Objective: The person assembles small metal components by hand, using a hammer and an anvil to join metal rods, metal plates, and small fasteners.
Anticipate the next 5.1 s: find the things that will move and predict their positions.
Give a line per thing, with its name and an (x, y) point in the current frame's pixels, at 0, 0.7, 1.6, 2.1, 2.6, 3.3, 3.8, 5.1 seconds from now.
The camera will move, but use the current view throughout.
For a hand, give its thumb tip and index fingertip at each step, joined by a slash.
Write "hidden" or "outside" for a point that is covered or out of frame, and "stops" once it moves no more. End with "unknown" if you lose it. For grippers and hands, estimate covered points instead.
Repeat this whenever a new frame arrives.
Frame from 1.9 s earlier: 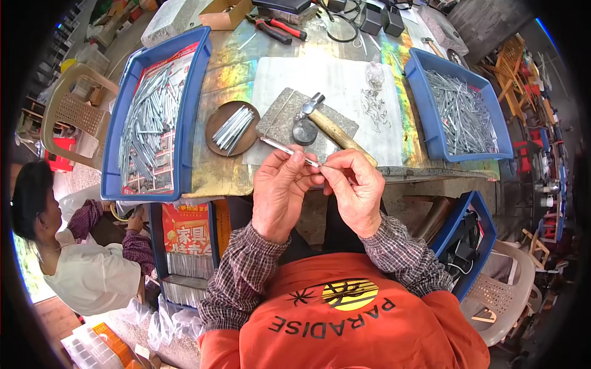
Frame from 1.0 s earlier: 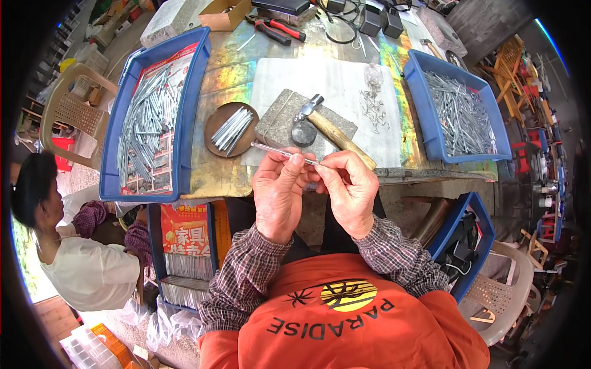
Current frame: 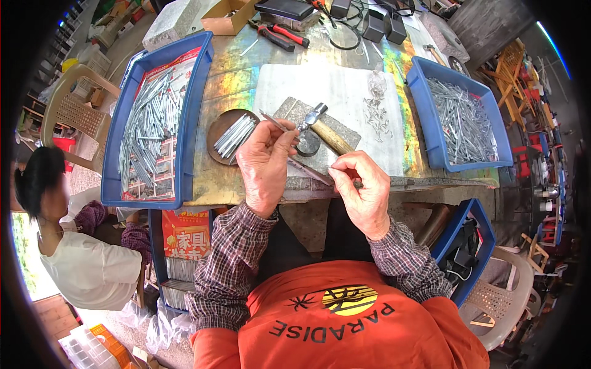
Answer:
ball-peen hammer with wooden handle: (333, 138) (333, 138) (333, 138) (338, 140) (369, 136) (356, 148) (354, 143) (330, 139)
thin silver metal rod assembly: (280, 126) (303, 130) (310, 148) (311, 146) (316, 149) (315, 148) (317, 145) (306, 172)
left hand: (292, 131)/(292, 128) (302, 139)/(301, 130) (298, 145)/(303, 131) (300, 141)/(301, 131) (303, 140)/(302, 132) (302, 139)/(302, 130) (303, 139)/(303, 131) (304, 182)/(303, 163)
right hand: (333, 170)/(338, 168) (333, 157)/(335, 146) (310, 171)/(312, 160) (358, 169)/(360, 141) (379, 166)/(387, 152) (374, 181)/(381, 167) (371, 179)/(377, 165) (312, 200)/(302, 178)

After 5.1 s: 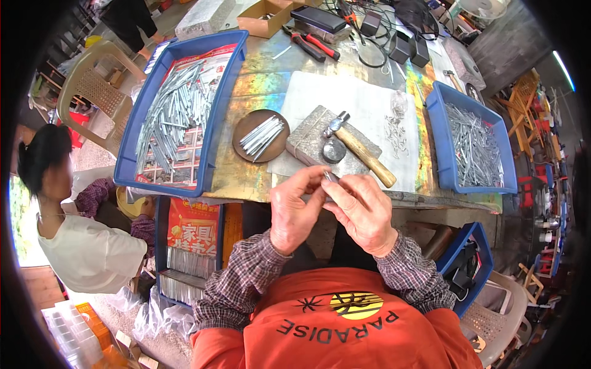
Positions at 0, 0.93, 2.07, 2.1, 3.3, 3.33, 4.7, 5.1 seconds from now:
thin silver metal rod assembly: (329, 177) (313, 175) hidden hidden hidden hidden hidden hidden
thin silver metal rod assembly: hidden hidden hidden hidden (158, 166) (159, 165) (220, 138) (234, 142)
left hand: (324, 187)/(325, 168) (295, 187)/(297, 177) (175, 146)/(176, 145) (165, 148)/(167, 149) (160, 154)/(157, 157) (159, 154)/(157, 157) (226, 146)/(229, 138) (244, 155)/(246, 148)
right hand: (330, 204)/(327, 181) (329, 192)/(329, 181) (349, 193)/(343, 189) (348, 193)/(342, 189) (342, 197)/(340, 192) (343, 197)/(341, 192) (412, 161)/(412, 156) (408, 153)/(408, 151)

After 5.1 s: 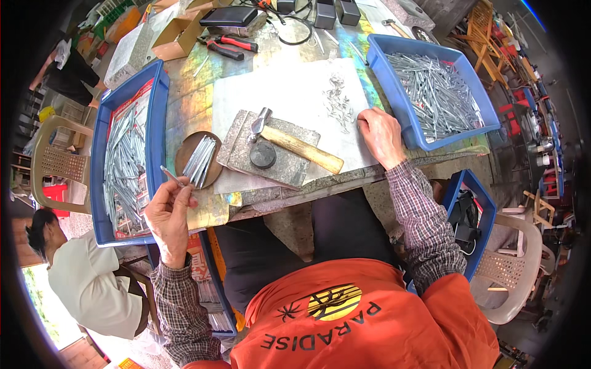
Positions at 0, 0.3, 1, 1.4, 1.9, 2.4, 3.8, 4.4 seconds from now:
thin silver metal rod assembly: (174, 179) (184, 180) (205, 168) (233, 173) (243, 178) (245, 178) (229, 144) (237, 141)
left hand: (187, 187)/(187, 179) (194, 189)/(195, 181) (220, 180)/(222, 171) (244, 181)/(245, 173) (253, 185)/(255, 177) (252, 184)/(254, 176) (245, 146)/(244, 142) (251, 147)/(250, 142)
right hand: (363, 121)/(362, 119) (362, 118)/(364, 119) (370, 124)/(364, 117) (316, 173)/(311, 170) (283, 194)/(284, 189) (285, 189)/(287, 187) (303, 171)/(306, 167) (303, 173)/(305, 169)

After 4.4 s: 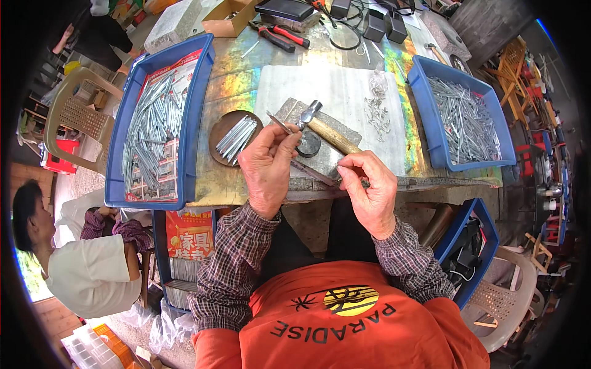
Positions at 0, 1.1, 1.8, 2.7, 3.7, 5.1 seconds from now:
ball-peen hammer with wooden handle: (332, 137) (332, 137) (334, 138) (351, 150) (369, 146) (342, 141)
thin silver metal rod assembly: (283, 126) (310, 146) (310, 149) hidden (286, 144) (302, 184)
left hand: (295, 135)/(295, 130) (302, 145)/(304, 133) (300, 142)/(300, 132) unknown
right hand: (341, 169)/(344, 165) (310, 162)/(310, 150) (353, 161)/(351, 136) (372, 181)/(376, 161) (380, 167)/(387, 151) (307, 192)/(307, 181)

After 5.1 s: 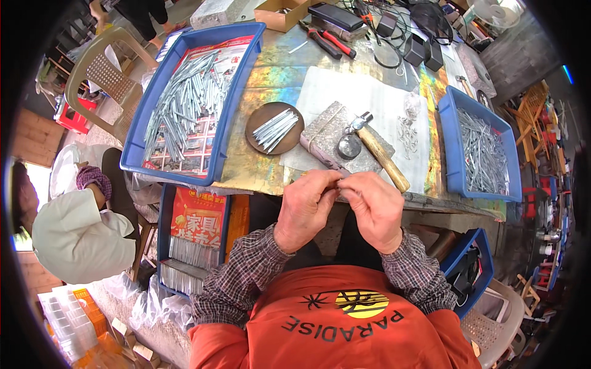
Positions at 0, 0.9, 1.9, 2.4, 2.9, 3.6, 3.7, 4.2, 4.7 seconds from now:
thin silver metal rod assembly: hidden hidden hidden hidden hidden hidden hidden (161, 120) (273, 130)
left hand: (333, 192)/(338, 174) (263, 139)/(266, 136) (170, 143)/(162, 145) (157, 148)/(154, 154) (161, 142)/(158, 147) (160, 141)/(158, 144) (161, 140)/(157, 145) (157, 124)/(154, 125) (267, 127)/(266, 120)
right hand: (341, 191)/(345, 181) (351, 196)/(348, 188) (354, 195)/(349, 190) (344, 199)/(345, 193) (417, 172)/(417, 168) (416, 156)/(419, 157) (417, 155)/(419, 156) (428, 159)/(430, 158) (421, 167)/(421, 158)

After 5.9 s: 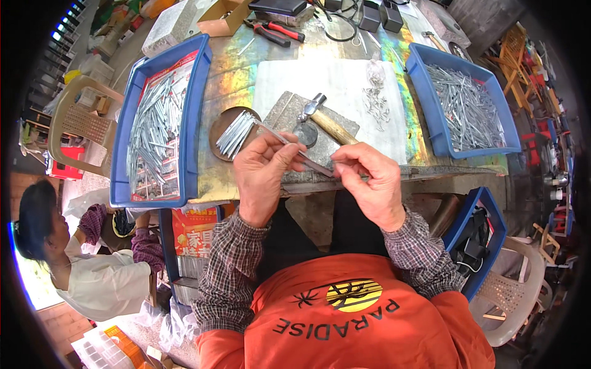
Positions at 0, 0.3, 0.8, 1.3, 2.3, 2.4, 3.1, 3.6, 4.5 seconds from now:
thin silver metal rod assembly: (279, 137) (290, 151) (290, 154) (288, 154) (284, 160) (285, 159) (283, 160) (285, 160) (275, 122)
left hand: (291, 145)/(293, 138) (295, 154)/(299, 146) (294, 156)/(298, 149) (300, 159)/(300, 151) (294, 164)/(296, 155) (294, 163)/(296, 155) (290, 162)/(294, 157) (293, 164)/(297, 157) (288, 124)/(289, 121)
right hand: (342, 166)/(335, 156) (330, 174)/(327, 164) (329, 176)/(326, 166) (329, 176)/(326, 169) (324, 173)/(326, 174) (324, 172)/(326, 174) (320, 180)/(322, 174) (321, 178)/(323, 175) (343, 159)/(347, 156)

